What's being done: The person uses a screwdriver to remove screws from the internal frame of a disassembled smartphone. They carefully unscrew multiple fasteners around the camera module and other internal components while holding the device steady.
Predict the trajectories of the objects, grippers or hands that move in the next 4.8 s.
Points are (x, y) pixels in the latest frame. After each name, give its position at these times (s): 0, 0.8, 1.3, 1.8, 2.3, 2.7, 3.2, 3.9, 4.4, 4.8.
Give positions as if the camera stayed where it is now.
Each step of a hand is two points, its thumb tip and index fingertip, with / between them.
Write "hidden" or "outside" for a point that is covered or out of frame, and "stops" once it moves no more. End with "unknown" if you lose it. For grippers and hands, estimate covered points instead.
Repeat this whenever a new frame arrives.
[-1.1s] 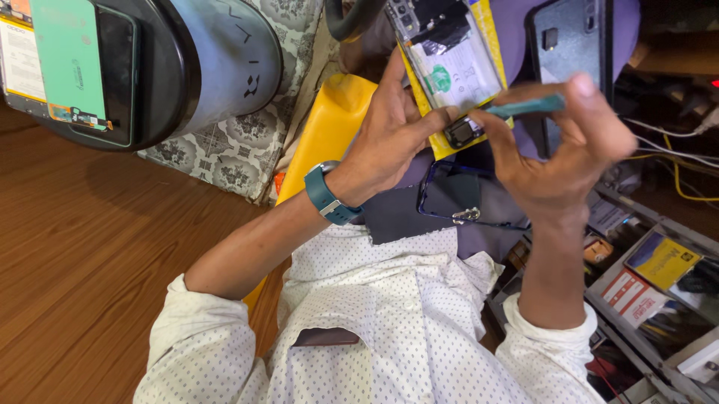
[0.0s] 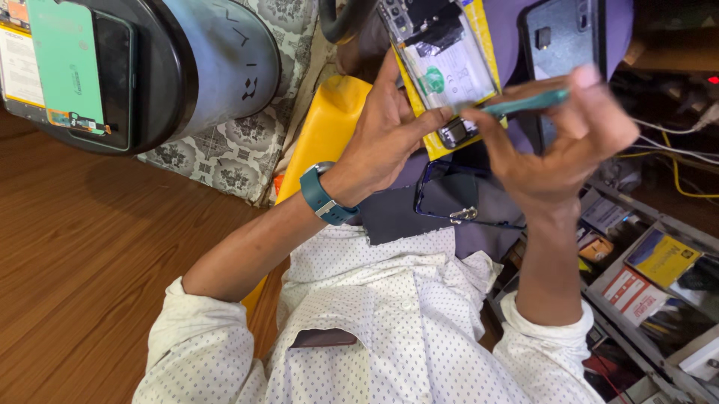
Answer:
teal precision screwdriver: (524, 104) (522, 98) (532, 103) (651, 119) (640, 151) (674, 138) (625, 69) outside (672, 129) (654, 135)
left hand: (448, 115)/(428, 35) (451, 113)/(431, 36) (451, 114)/(429, 35) (449, 113)/(421, 25) (447, 116)/(424, 35) (445, 117)/(426, 41) (446, 118)/(426, 38) (448, 118)/(425, 36) (454, 120)/(440, 50) (454, 121)/(442, 53)
right hand: (474, 104)/(566, 83) (478, 98)/(582, 82) (488, 94)/(592, 81) (611, 111)/outside (599, 138)/(716, 185) (620, 118)/outside (601, 86)/(664, 66) (665, 68)/(686, 49) (653, 111)/(684, 99) (631, 128)/outside

